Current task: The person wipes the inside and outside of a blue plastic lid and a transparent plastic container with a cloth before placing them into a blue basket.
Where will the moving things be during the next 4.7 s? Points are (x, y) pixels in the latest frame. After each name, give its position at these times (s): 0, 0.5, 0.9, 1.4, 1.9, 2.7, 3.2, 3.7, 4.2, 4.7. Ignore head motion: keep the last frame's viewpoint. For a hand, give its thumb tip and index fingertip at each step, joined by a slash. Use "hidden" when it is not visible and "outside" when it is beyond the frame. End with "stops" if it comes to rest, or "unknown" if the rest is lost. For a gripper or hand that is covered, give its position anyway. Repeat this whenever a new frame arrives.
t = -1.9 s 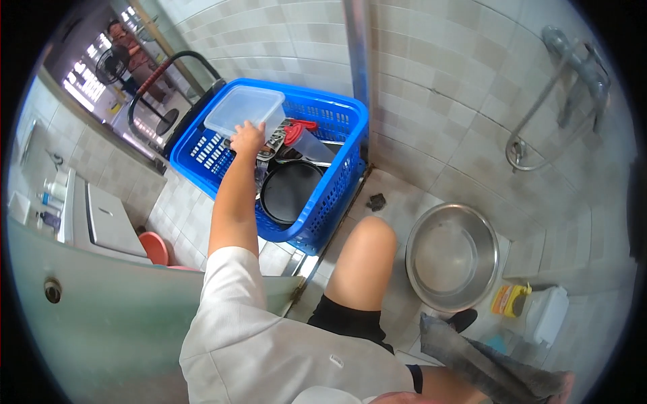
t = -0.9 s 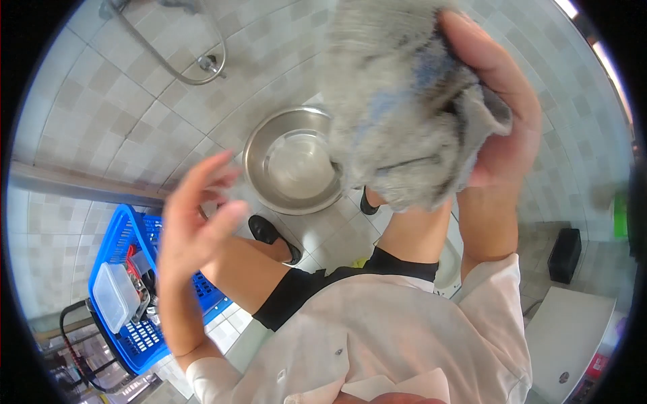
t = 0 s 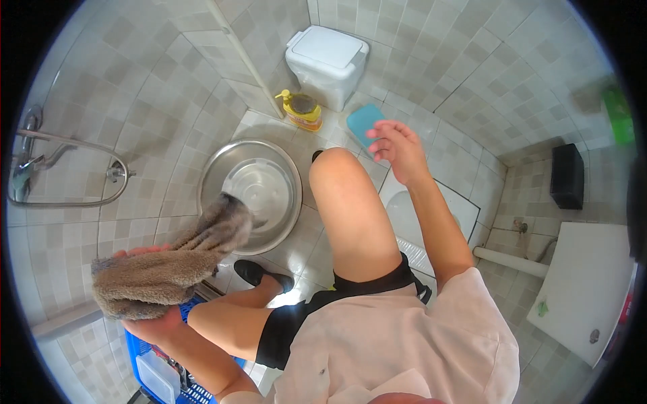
gray cloth: (162, 271) (202, 296) (247, 269) (236, 260) (211, 270) (157, 282) (186, 262) (173, 270) (192, 249) (231, 251)
blue plastic lid: (366, 126) (377, 132) (378, 134) (373, 139) (388, 115) (238, 160) (231, 244) (237, 216) (226, 193) (232, 140)
left hand: (111, 291)/(118, 249) (155, 289)/(150, 281) (178, 287)/(187, 281) (189, 289)/(195, 284) (172, 292)/(176, 278) (139, 306)/(138, 260) (184, 254)/(179, 241) (170, 260)/(166, 251) (198, 248)/(195, 236) (212, 237)/(211, 219)
right hand: (385, 127)/(377, 126) (383, 160)/(400, 146) (383, 139)/(405, 126) (387, 137)/(393, 135) (408, 120)/(411, 119) (224, 197)/(202, 243) (210, 270)/(219, 283) (227, 191)/(216, 214) (188, 199)/(194, 209) (228, 148)/(210, 144)

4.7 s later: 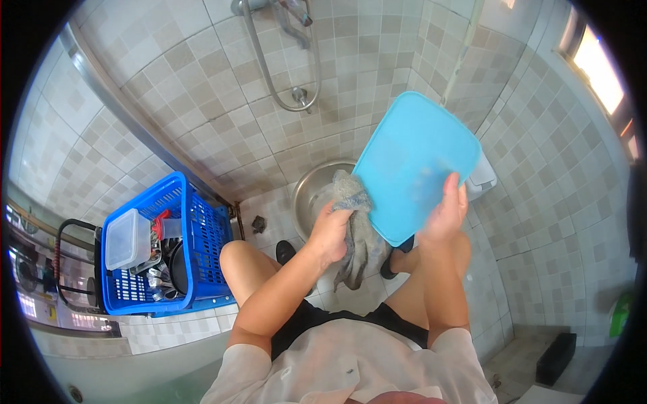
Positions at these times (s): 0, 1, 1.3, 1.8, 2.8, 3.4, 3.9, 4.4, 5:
gray cloth: (357, 224) (332, 196) (343, 199) (351, 236) (314, 166) (385, 183) (394, 218) (370, 178) (395, 230)
blue plastic lid: (414, 167) (391, 209) (379, 184) (421, 147) (404, 174) (417, 196) (436, 190) (389, 239) (427, 179)
left hand: (358, 204)/(363, 194) (338, 193)/(342, 177) (351, 196)/(353, 184) (354, 229)/(354, 214) (298, 130)/(306, 124) (384, 211)/(391, 184) (397, 240)/(400, 211) (377, 176)/(370, 146) (405, 254)/(411, 216)
right hand: (451, 174)/(436, 161) (400, 173)/(399, 171) (413, 161)/(410, 162) (466, 149)/(458, 147) (453, 168)/(447, 161) (395, 165)/(381, 161) (430, 156)/(413, 147) (389, 187)/(373, 183) (427, 152)/(415, 152)

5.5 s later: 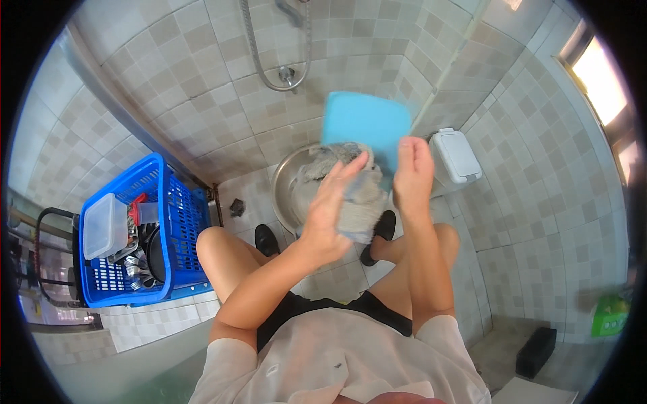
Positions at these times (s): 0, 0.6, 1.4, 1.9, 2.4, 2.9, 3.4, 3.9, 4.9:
gray cloth: (354, 192) (326, 202) (295, 195) (244, 206) (266, 203) (242, 223) (243, 225) (248, 224) (260, 231)
blue plastic lid: (366, 139) (394, 138) (347, 171) (274, 171) (284, 175) (272, 189) (279, 189) (286, 188) (296, 198)
open transparent plastic container: hidden hidden hidden (437, 219) (423, 231) (441, 245) (499, 251) (535, 251) (451, 158)
left hand: (367, 208)/(367, 170) (322, 199)/(326, 175) (298, 191)/(303, 181) (246, 208)/(243, 188) (264, 204)/(265, 181) (243, 222)/(240, 204) (244, 227)/(246, 214) (248, 228)/(251, 210) (261, 230)/(261, 217)
right hand: (405, 140)/(400, 145) (449, 128)/(437, 133) (403, 147)/(400, 152) (449, 223)/(444, 225) (415, 251)/(411, 254) (443, 269)/(442, 272) (520, 272)/(524, 272) (553, 277)/(556, 279) (460, 178)/(457, 180)

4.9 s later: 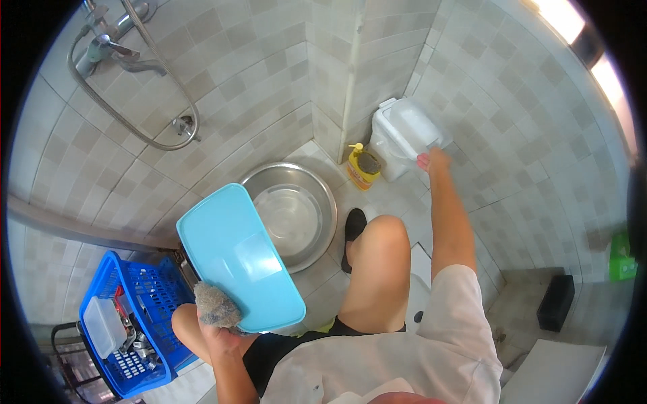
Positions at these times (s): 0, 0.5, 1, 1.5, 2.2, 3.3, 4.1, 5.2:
gray cloth: (216, 306) (238, 282) (246, 271) (256, 255) (227, 243) (210, 221) (198, 249) (161, 331)
blue plastic lid: (240, 259) (245, 230) (218, 218) (140, 203) (143, 179) (268, 158) (249, 163) (270, 164)
left hand: (216, 306)/(214, 291) (234, 277)/(233, 263) (253, 273)/(247, 252) (247, 240)/(254, 220) (210, 233)/(217, 220) (161, 217)/(178, 189) (174, 244)/(187, 222) (159, 332)/(152, 326)
right hand: (431, 148)/(428, 150) (360, 209)/(346, 211) (274, 231)/(272, 235) (163, 196)/(167, 197) (165, 179)/(169, 177) (273, 201)/(261, 184) (279, 208)/(258, 197) (298, 193)/(284, 194)

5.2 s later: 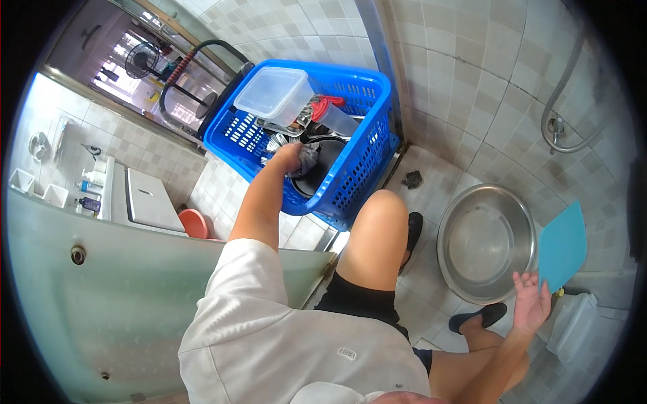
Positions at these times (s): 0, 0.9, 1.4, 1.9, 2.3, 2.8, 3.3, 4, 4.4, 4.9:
gray cloth: (301, 160) (407, 110) (473, 206) (494, 247) (499, 251) (506, 256) (512, 261) (487, 280) (475, 279) (484, 281)
blue plastic lid: (562, 247) (547, 225) (535, 193) (417, 123) (311, 126) (291, 147) (371, 109) (561, 280) (544, 277) (542, 260)
left hand: (300, 159)/(300, 148) (385, 96)/(397, 83) (471, 207)/(464, 188) (497, 232)/(494, 220) (516, 255)/(520, 241) (523, 273)/(526, 258) (516, 268)/(524, 252) (490, 271)/(504, 256) (484, 265)/(492, 259) (488, 276)/(496, 268)
right hand: (546, 284)/(543, 272) (518, 266)/(519, 254) (510, 256)/(509, 244) (456, 182)/(453, 173) (353, 147)/(353, 148) (318, 149)/(323, 153) (425, 147)/(423, 150) (541, 323)/(537, 318) (532, 314)/(527, 311) (538, 316)/(534, 308)

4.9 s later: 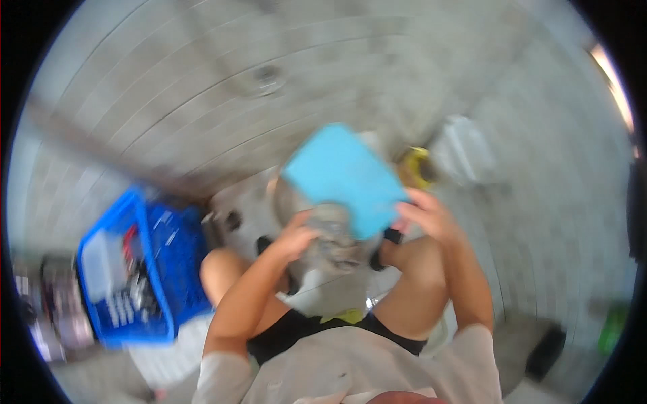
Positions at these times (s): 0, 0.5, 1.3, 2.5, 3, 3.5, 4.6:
gray cloth: (332, 237) (329, 243) (311, 261) (302, 218) (294, 213) (278, 201) (281, 196)
blue plastic lid: (344, 180) (308, 167) (137, 211) stops
open transparent plastic container: (465, 148) (465, 148) (465, 148) (471, 142) (480, 151) (408, 120) (353, 160)
left hand: (328, 233)/(332, 218) (333, 227)/(335, 211) (324, 237)/(325, 210) (294, 205)/(299, 194) (284, 201)/(288, 191) (264, 191)/(268, 177) (274, 195)/(265, 177)
right hand: (403, 207)/(395, 204) (373, 172)/(363, 168) (157, 202)/(162, 211) (487, 164)/(485, 172) (490, 174)/(487, 173) (451, 152)/(464, 122) (394, 176)/(404, 148)

